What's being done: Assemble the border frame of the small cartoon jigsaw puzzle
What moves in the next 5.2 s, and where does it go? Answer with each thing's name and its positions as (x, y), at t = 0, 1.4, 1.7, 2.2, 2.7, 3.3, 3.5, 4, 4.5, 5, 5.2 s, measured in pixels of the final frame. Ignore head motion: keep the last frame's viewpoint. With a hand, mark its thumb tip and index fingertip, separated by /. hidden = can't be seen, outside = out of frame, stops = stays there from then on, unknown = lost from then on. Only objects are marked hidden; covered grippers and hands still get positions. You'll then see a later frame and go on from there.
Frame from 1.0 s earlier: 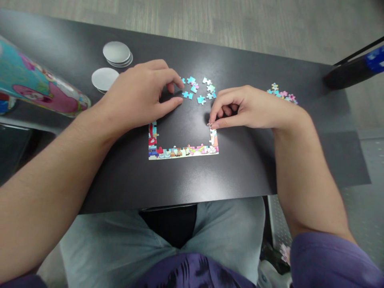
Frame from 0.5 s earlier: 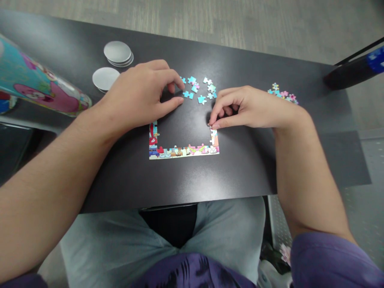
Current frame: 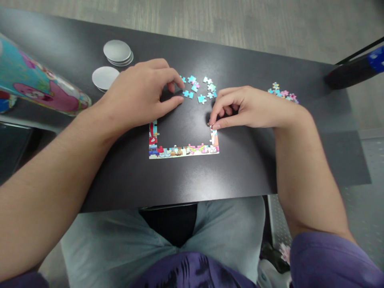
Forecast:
blue edge puzzle piece: (188, 94) (188, 94) (182, 98) (176, 95) (180, 98) stops
turquoise knobbed puzzle piece: (184, 80) (184, 80) (184, 80) (184, 80) (184, 80) (184, 80) (184, 80) (182, 82) (173, 85) stops
left hand: (183, 100)/(183, 94) (179, 93)/(182, 94) (185, 100)/(181, 100) (183, 99)/(179, 96) (185, 101)/(182, 97) (178, 102)/(184, 103) (178, 95)/(183, 96) (171, 88)/(183, 84) (171, 86)/(176, 86) (170, 93)/(170, 87) (172, 91)/(170, 84)
right hand: (212, 140)/(211, 127) (203, 105)/(205, 100) (201, 109)/(201, 104) (203, 111)/(202, 104) (202, 111)/(201, 103) (202, 107)/(205, 99) (203, 110)/(205, 102) (209, 94)/(204, 86) (213, 93)/(210, 87) stops

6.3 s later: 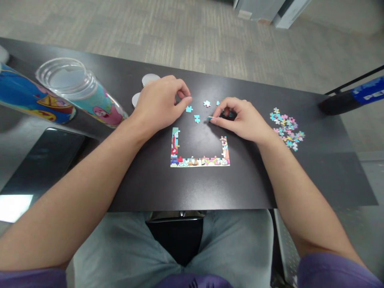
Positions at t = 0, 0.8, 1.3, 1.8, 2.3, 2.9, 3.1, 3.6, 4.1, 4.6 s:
blue corner puzzle piece: (207, 103) (207, 103) (207, 103) (207, 103) (207, 103) (207, 103) (209, 106) (210, 119) (207, 129) (212, 133)
blue and pink puzzle piece: (211, 118) (229, 127) (226, 132) stops
left hand: (191, 100)/(189, 101) (193, 102)/(186, 103) (190, 103)/(184, 103) (187, 103)/(184, 102) (192, 103)/(184, 104) (201, 112)/(204, 103) (206, 122)/(210, 111) (207, 128)/(214, 122) (202, 102)/(196, 105) (203, 102)/(195, 96)
right hand: (204, 122)/(215, 119) (221, 132)/(228, 123) (219, 138)/(227, 131) (216, 140)/(227, 131) (218, 133)/(229, 126) (214, 126)/(227, 120) (215, 116)/(221, 111) (210, 122)/(216, 116) (204, 136)/(210, 129) (209, 137)/(215, 132)

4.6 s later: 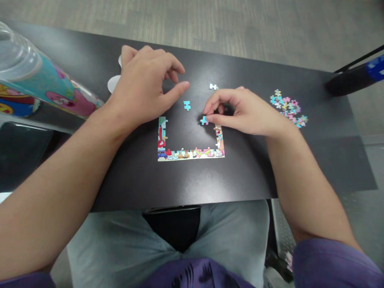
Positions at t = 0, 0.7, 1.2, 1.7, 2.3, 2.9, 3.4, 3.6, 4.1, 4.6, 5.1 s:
blue corner puzzle piece: (205, 121) (212, 121) stops
left hand: (192, 84)/(184, 78) (184, 83)/(181, 77) (186, 90)/(182, 81) (190, 109)/(186, 104) (192, 114)/(191, 105) (181, 93)/(177, 91) (181, 96)/(177, 97) (182, 97)/(177, 97) (179, 92)/(174, 95) (186, 105)/(186, 100) (181, 90)/(180, 94)
right hand: (200, 125)/(207, 120) (208, 124)/(215, 115) (208, 124)/(215, 113) (209, 105)/(216, 103) unknown

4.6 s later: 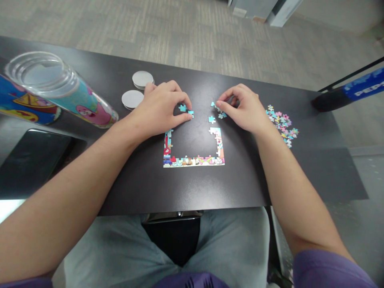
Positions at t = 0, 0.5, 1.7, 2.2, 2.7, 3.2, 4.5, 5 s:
light turquoise puzzle piece: (222, 115) (223, 116) (194, 123) (175, 131) stops
left hand: (190, 116)/(189, 112) (186, 104)/(185, 107) (183, 98)/(183, 100) (186, 98)/(193, 97) (182, 95)/(185, 97) (181, 96)/(182, 98) (188, 98)/(186, 99) (186, 100)/(190, 100)
right hand: (211, 107)/(219, 107) (221, 118)/(228, 115) (188, 124)/(198, 116) (173, 133)/(179, 122) (174, 131)/(177, 121) (170, 132)/(175, 124) (205, 130)/(211, 120) (195, 122)/(207, 116)

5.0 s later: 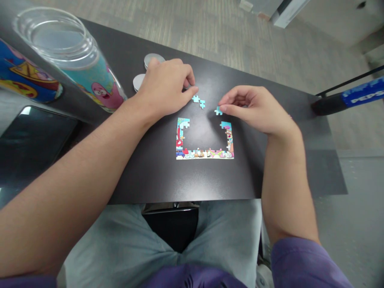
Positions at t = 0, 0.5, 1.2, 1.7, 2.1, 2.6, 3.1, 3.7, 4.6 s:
turquoise edge puzzle piece: (219, 110) (192, 122) stops
green and turquoise puzzle piece: hidden hidden hidden hidden (230, 104) (230, 104) (230, 104) (228, 102) (201, 120)
left hand: (200, 91)/(202, 91) (203, 93)/(210, 87) (199, 87)/(197, 89) (202, 90)/(197, 91) (205, 94)/(202, 93) (204, 103)/(201, 106) (196, 89)/(195, 95) (194, 98)/(190, 99) (194, 102)/(190, 99)
right hand: (210, 115)/(220, 109) (189, 122)/(195, 116) (180, 124)/(194, 117) (190, 109)/(204, 108) (216, 95)/(227, 93) (232, 88)/(241, 88) (228, 98)/(233, 99) (216, 104)/(229, 102) (197, 121)/(203, 116)

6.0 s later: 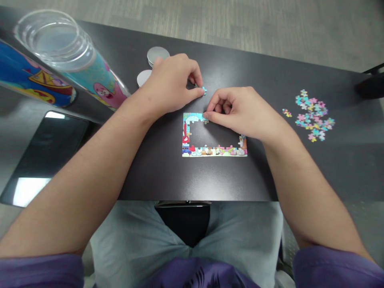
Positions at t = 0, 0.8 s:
turquoise knobbed puzzle piece: (204, 90) (219, 90)
left hand: (205, 95)/(198, 90) (218, 92)/(210, 86)
right hand: (208, 117)/(210, 118) (206, 95)/(220, 98)

